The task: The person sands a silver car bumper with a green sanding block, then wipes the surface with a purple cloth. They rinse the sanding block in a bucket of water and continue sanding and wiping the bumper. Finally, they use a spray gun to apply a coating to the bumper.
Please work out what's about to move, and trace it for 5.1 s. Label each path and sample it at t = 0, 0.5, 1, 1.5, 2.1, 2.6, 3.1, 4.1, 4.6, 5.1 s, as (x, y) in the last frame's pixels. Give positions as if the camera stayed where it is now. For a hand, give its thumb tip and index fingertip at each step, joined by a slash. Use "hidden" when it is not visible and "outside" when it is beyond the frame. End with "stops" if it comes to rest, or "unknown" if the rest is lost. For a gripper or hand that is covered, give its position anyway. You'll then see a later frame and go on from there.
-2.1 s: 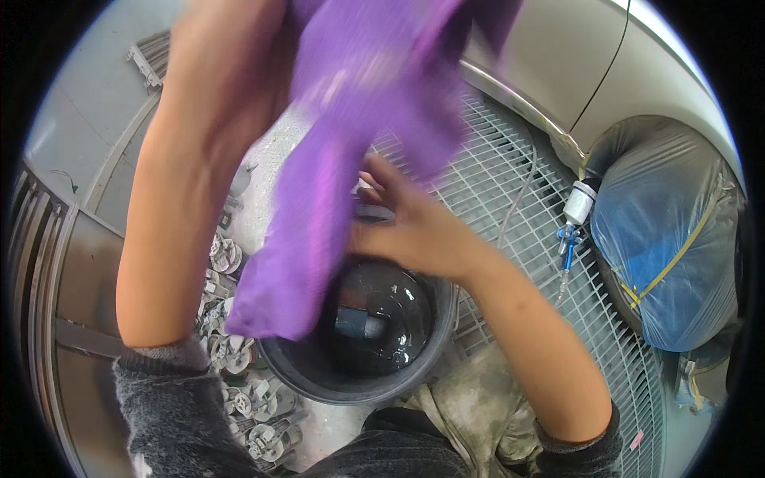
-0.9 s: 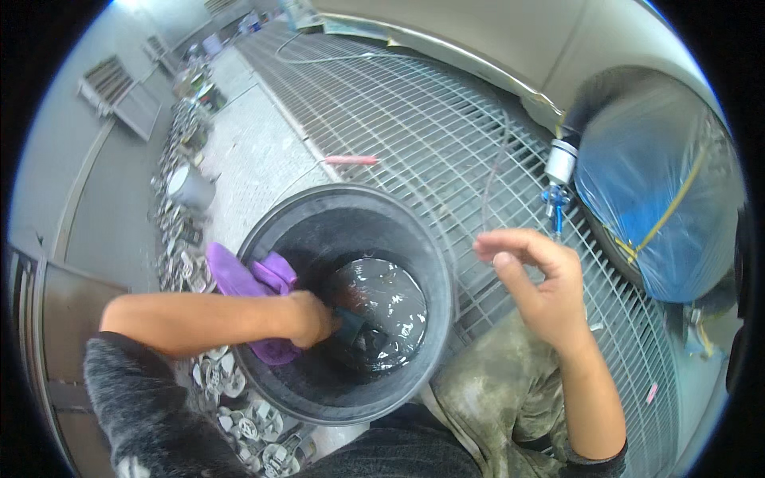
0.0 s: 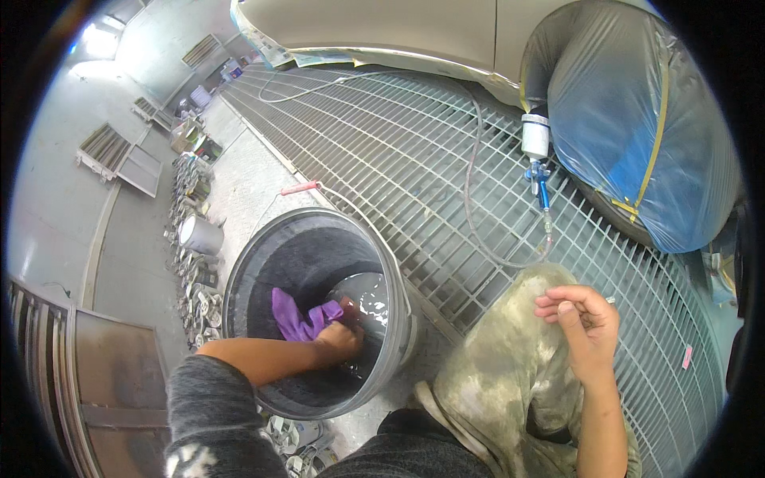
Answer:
purple cloth: (301, 318) (182, 176) (704, 236) (670, 256) (657, 273) (603, 374) (448, 424) (450, 413) (450, 407) (420, 425)
green sanding block with blue sandpaper: (330, 288) (295, 198) (693, 327) (721, 336) (676, 347) (663, 284) (358, 317) (425, 315) (444, 350) (353, 308)
black plastic bucket: (323, 313) (323, 313) (323, 313) (323, 313) (323, 313) (323, 313) (323, 313) (351, 309) (348, 314) (329, 300)
left hand: (349, 345)/(355, 330) (264, 191)/(296, 152) (699, 309)/(721, 323) (687, 257)/(689, 235) (664, 230)/(659, 241) (595, 324)/(593, 298) (459, 457)/(437, 426) (451, 459)/(447, 425) (443, 464)/(438, 429) outside/(404, 439)
right hand: (564, 302)/(552, 294) (501, 239)/(481, 208) (733, 295)/(712, 261) unknown

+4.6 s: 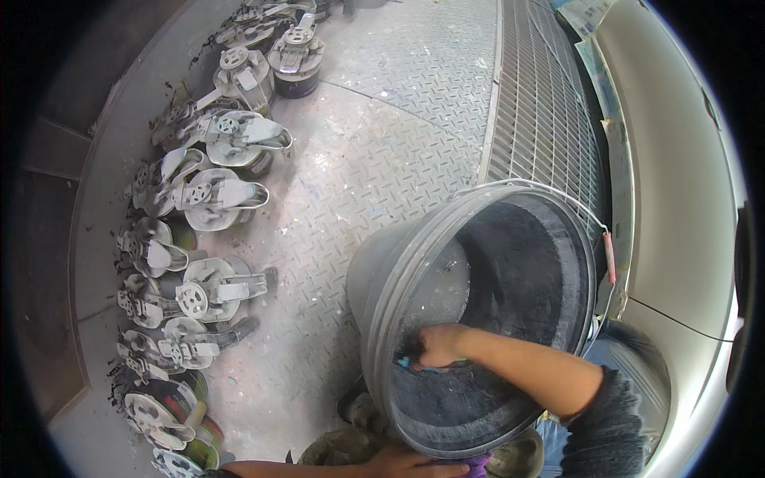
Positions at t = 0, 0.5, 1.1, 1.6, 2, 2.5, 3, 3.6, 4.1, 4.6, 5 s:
purple cloth: (476, 466) (447, 464) (547, 460) outside outside outside outside (535, 472) outside outside outside
green sanding block with blue sandpaper: (424, 361) (531, 361) (534, 448) outside outside outside outside outside outside outside outside
black plastic bucket: (473, 320) (493, 308) (493, 308) (493, 308) (493, 308) (493, 308) (493, 308) (493, 308) (493, 308) hidden hidden
left hand: outside/(453, 472) outside/(431, 470) (554, 470)/(564, 430) outside/(579, 471) outside/(568, 475) outside outside outside outside outside outside
right hand: (410, 369)/(421, 353) (551, 332)/(501, 318) (527, 451)/(541, 443) outside outside outside outside outside outside outside outside

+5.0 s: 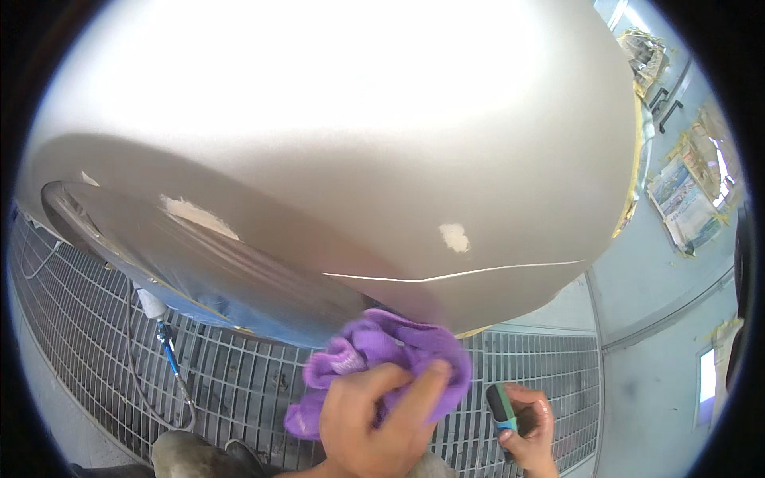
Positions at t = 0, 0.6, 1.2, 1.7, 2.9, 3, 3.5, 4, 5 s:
purple cloth: (382, 364) (377, 316) (400, 314) (395, 319) (405, 322) (403, 317) (413, 321) (401, 318) (408, 316)
green sanding block with blue sandpaper: (502, 412) (526, 382) (539, 235) (521, 229) (508, 227) (485, 182) (485, 198) (483, 226) (527, 230)
left hand: (421, 394)/(436, 363) (454, 334)/(457, 308) (477, 328)/(483, 299) (471, 336)/(476, 313) (474, 339)/(480, 312) (472, 336)/(475, 307) (487, 338)/(485, 310) (478, 336)/(479, 309) (474, 321)/(486, 306)
right hand: (497, 434)/(512, 392) (490, 446)/(539, 356) (509, 291)/(546, 212) (491, 282)/(527, 203) (531, 224)/(480, 246) (527, 228)/(460, 233) (519, 230)/(446, 199) (511, 247)/(466, 249) (538, 258)/(511, 220)

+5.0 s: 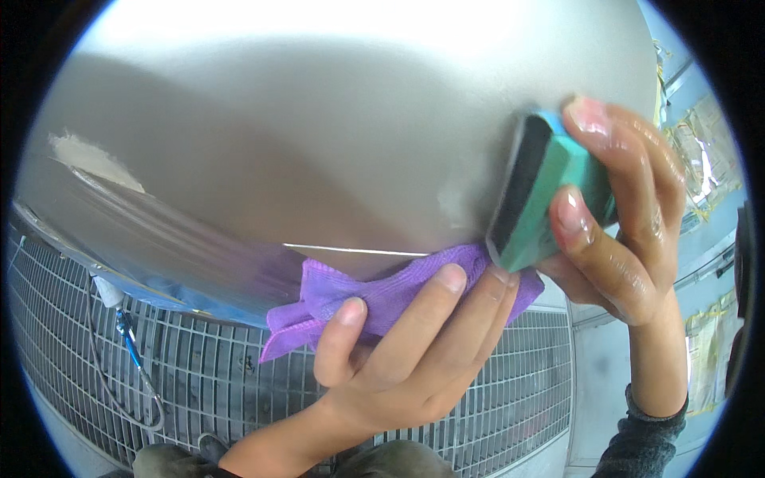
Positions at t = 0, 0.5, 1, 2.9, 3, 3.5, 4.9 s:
purple cloth: (388, 296) (388, 296) (381, 292) (484, 139) (490, 141) (401, 429) (547, 192)
green sanding block with blue sandpaper: (544, 191) (550, 178) (521, 155) (526, 367) (515, 371) (447, 404) (418, 406)
left hand: (470, 302)/(486, 284) (470, 302)/(489, 280) (468, 303)/(481, 284) (458, 110)/(531, 2) (462, 100)/outside (362, 421)/(383, 383) (522, 244)/(562, 219)
right hand: (547, 228)/(538, 173) (552, 229)/(555, 159) (546, 226)/(525, 178) (517, 388)/(546, 357) (506, 395)/(532, 365) (441, 417)/(453, 389) (411, 421)/(421, 397)

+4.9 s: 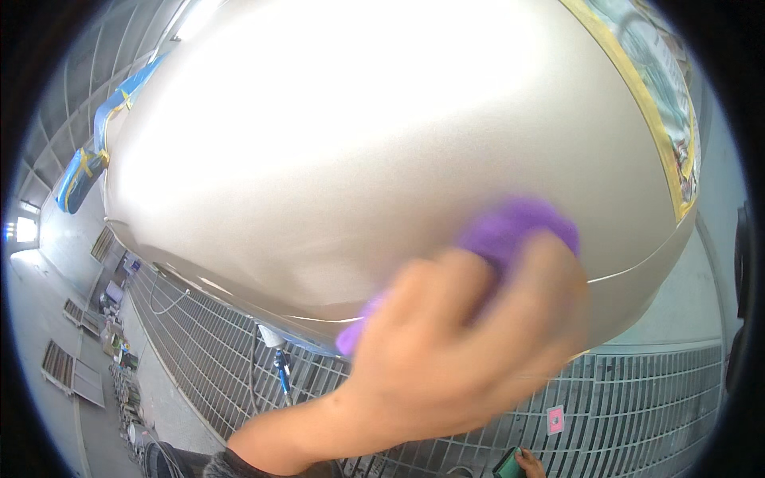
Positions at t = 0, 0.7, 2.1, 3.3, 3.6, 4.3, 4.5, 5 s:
purple cloth: (502, 245) (306, 370) (306, 359) (312, 368) (307, 359) (294, 347) (295, 355) (301, 347)
green sanding block with blue sandpaper: (509, 465) (472, 437) (228, 294) (233, 283) (224, 258) (227, 254) (249, 247) (253, 268)
left hand: (483, 310)/(520, 273) (298, 387)/(278, 356) (307, 384)/(301, 344) (315, 387)/(308, 350) (305, 382)/(307, 339) (285, 360)/(306, 307) (287, 362)/(305, 310) (295, 363)/(310, 309)
right hand: outside/(514, 456) (473, 467)/(456, 433) (254, 303)/(212, 302) (256, 301)/(212, 301) (273, 303)/(196, 285) (290, 269)/(196, 282) (298, 282)/(227, 293) (305, 268)/(215, 263)

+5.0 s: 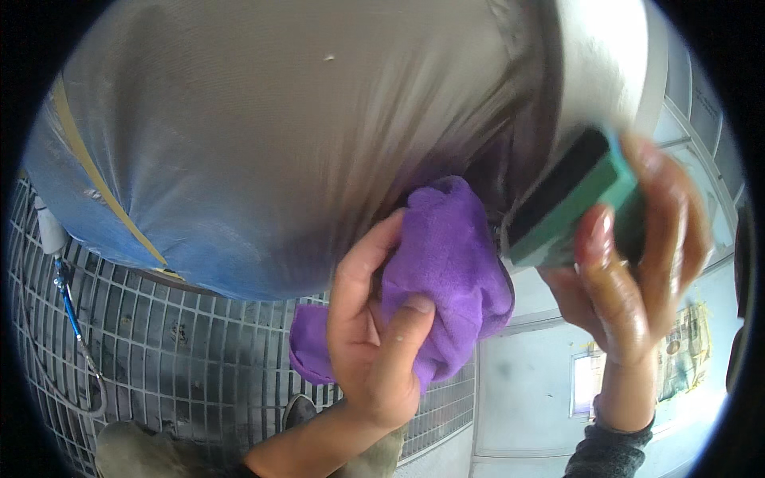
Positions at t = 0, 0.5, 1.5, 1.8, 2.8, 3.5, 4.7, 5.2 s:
purple cloth: (440, 281) (438, 296) (448, 298) (439, 297) (443, 289) (437, 290) (444, 298) (426, 289)
green sanding block with blue sandpaper: (571, 201) (547, 153) (569, 212) (556, 138) (582, 151) (557, 116) (587, 134) (550, 200)
left hand: (417, 309)/(390, 214) (430, 314)/(405, 231) (422, 322)/(406, 232) (418, 319)/(403, 223) (422, 313)/(398, 219) (419, 304)/(399, 219) (445, 309)/(429, 237) (445, 308)/(429, 232)
right hand: (569, 224)/(576, 149) (523, 233)/(571, 179) (522, 234)/(577, 198) (550, 232)/(566, 164) (560, 209)/(609, 151) (549, 222)/(588, 171) (614, 211)/(564, 140) (604, 216)/(562, 172)

